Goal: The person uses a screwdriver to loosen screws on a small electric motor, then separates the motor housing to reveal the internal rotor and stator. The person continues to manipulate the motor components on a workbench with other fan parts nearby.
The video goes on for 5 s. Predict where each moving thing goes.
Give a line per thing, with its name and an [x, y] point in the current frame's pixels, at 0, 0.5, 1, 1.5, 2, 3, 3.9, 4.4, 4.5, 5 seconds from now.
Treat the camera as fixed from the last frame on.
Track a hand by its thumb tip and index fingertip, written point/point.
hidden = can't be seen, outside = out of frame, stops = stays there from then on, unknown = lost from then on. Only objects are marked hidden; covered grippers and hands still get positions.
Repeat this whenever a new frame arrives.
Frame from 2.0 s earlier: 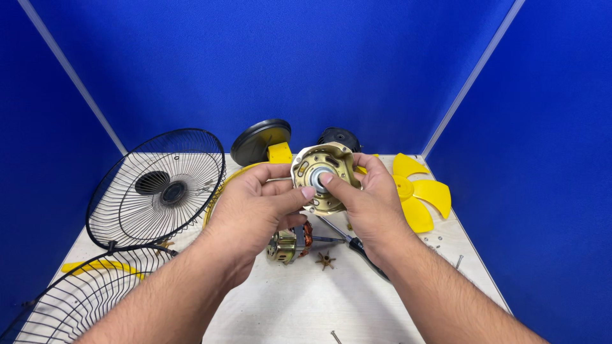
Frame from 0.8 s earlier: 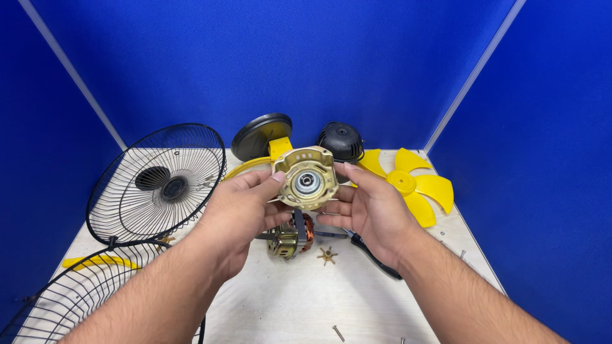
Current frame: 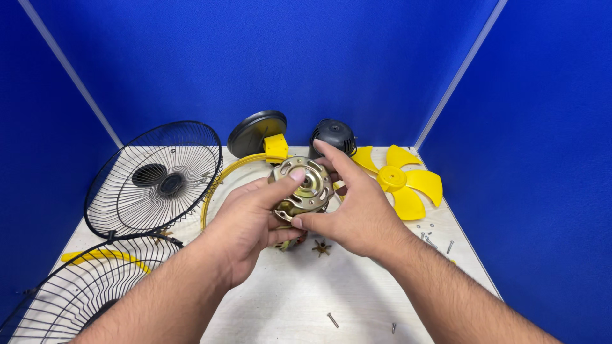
brass motor end cover with round bearing: [301, 187] [298, 193] [311, 166] [274, 177] [264, 181] [255, 183] stops
brass motor end cover with grey bracket: [284, 245] [284, 245] [284, 245] [284, 245] [284, 245] [269, 191] [259, 204] [259, 205] [260, 206] [261, 210]
left hand: [295, 171]/[307, 184] [286, 172]/[298, 193] [267, 174]/[258, 165] [255, 173]/[256, 174] [252, 195]/[248, 191] [293, 242]/[283, 203] stops
right hand: [298, 223]/[315, 140] [294, 223]/[310, 166] [309, 166]/[326, 160] [264, 185]/[282, 174] [266, 195]/[283, 171] [296, 228]/[284, 193] [293, 249]/[284, 191] stops

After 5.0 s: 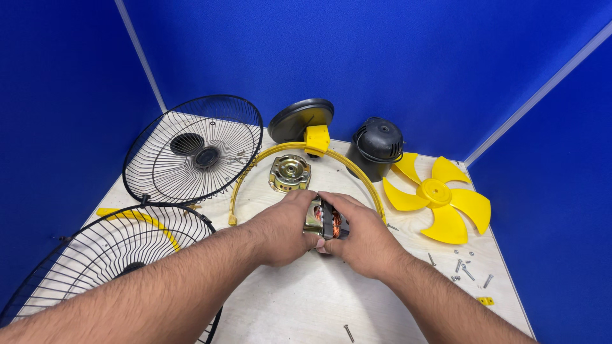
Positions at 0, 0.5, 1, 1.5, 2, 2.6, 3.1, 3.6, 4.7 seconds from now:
brass motor end cover with grey bracket: [313, 219] [314, 218] [313, 218] [309, 219] [309, 225] [307, 240] [312, 242] [322, 240] [315, 239]
copper-wound stator with rotor shaft: [330, 222] [329, 223] [328, 218] [324, 218] [320, 217] [311, 222] [305, 224] [307, 227] [301, 234]
left hand: [319, 244]/[310, 198] [321, 245]/[308, 201] [321, 245]/[305, 197] [316, 240]/[302, 193] [331, 247]/[300, 206] [313, 254]/[288, 217] [322, 258]/[278, 221] [333, 256]/[281, 244] [296, 271]/[306, 220]
right hand: [318, 250]/[318, 189] [319, 249]/[322, 186] [327, 244]/[333, 201] [304, 259]/[331, 192] [309, 256]/[326, 193] [312, 264]/[318, 192] [325, 257]/[327, 213] [307, 276]/[329, 205] [309, 274]/[314, 222]

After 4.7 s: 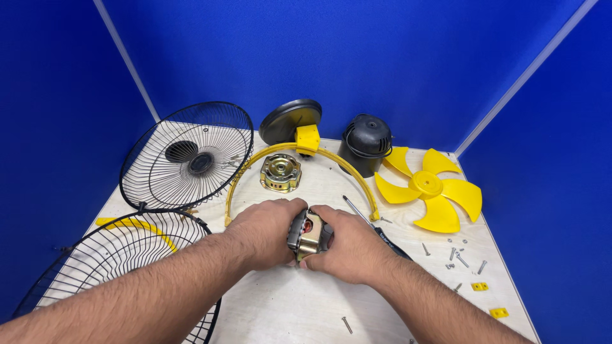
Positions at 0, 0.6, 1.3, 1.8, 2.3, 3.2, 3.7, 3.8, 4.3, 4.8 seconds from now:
brass motor end cover with grey bracket: [311, 234] [313, 233] [340, 232] [347, 209] [332, 190] [306, 195] [293, 203] [290, 201] [280, 188] [271, 182]
black-handled screwdriver: [378, 232] [378, 232] [378, 232] hidden hidden [390, 238] [394, 226] [396, 222] [385, 208] [355, 194]
left hand: [293, 266]/[301, 216] [297, 265]/[302, 216] [294, 262]/[297, 211] [303, 255]/[294, 199] [327, 203]/[314, 172] [289, 182]/[295, 194] [271, 186]/[289, 190] [271, 186]/[286, 190] [276, 184]/[272, 179] [266, 180]/[266, 171]
right hand: [306, 268]/[308, 218] [304, 267]/[314, 209] [328, 265]/[344, 211] [338, 206]/[344, 205] [357, 164]/[320, 199] [377, 248]/[385, 226] [384, 230]/[384, 217] [384, 221]/[377, 211] [356, 206]/[356, 196] [325, 189]/[332, 198]

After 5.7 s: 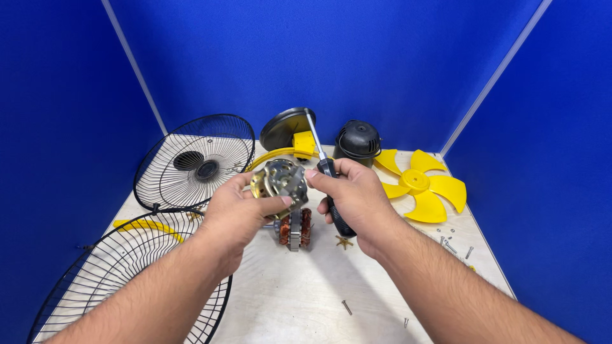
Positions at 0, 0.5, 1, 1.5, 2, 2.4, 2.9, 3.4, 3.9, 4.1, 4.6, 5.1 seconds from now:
brass motor end cover with grey bracket: [280, 187] [250, 179] [252, 179] [252, 178] [259, 189] [258, 194] [260, 192] stops
black-handled screwdriver: [326, 167] [308, 205] [312, 204] [319, 202] [329, 205] [329, 202] [328, 203] [330, 205] [331, 206] [330, 208] [329, 205] [327, 203]
left hand: [292, 200]/[267, 178] [256, 188]/[239, 168] [248, 190]/[247, 173] [257, 189]/[254, 185] [259, 195]/[258, 201] [259, 192]/[260, 200] [258, 190]/[260, 199] [259, 185]/[263, 192] [260, 189]/[261, 197] [261, 191]/[262, 198] [258, 187]/[258, 197] [256, 181]/[256, 192]
right hand: [308, 175]/[315, 181] [309, 224]/[317, 210] [314, 222]/[323, 208] [321, 206]/[326, 211] [329, 210]/[334, 213] [333, 213]/[332, 203] [332, 207]/[335, 213] [337, 209]/[337, 212] [337, 210]/[336, 215] [338, 207]/[337, 219] [332, 212]/[336, 210] [338, 210]/[336, 203]

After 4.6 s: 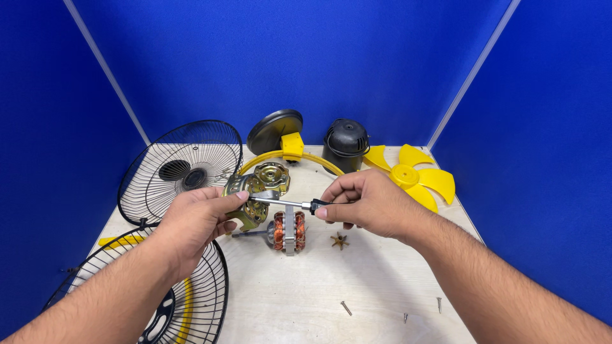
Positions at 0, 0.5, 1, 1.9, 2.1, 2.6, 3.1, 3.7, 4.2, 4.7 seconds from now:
right hand: [320, 213]/[324, 210] [326, 210]/[324, 203] [329, 211]/[327, 205] [331, 211]/[329, 206] [333, 209]/[331, 204] [333, 209]/[330, 204] [333, 210]/[331, 205] [335, 211]/[333, 206] stops

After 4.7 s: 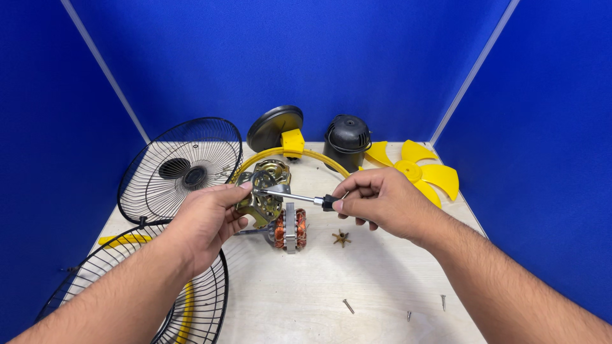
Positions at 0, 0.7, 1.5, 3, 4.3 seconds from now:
black-handled screwdriver: [327, 202] [327, 200] [325, 191] [326, 186] [330, 187]
left hand: [247, 184]/[250, 193] [253, 190]/[254, 202] [249, 185]/[251, 199] [259, 189]/[258, 196] [264, 189]/[262, 196]
right hand: [339, 207]/[337, 202] [336, 208]/[336, 200] [367, 156]/[358, 183] [357, 155]/[357, 174] [353, 168]/[359, 167]

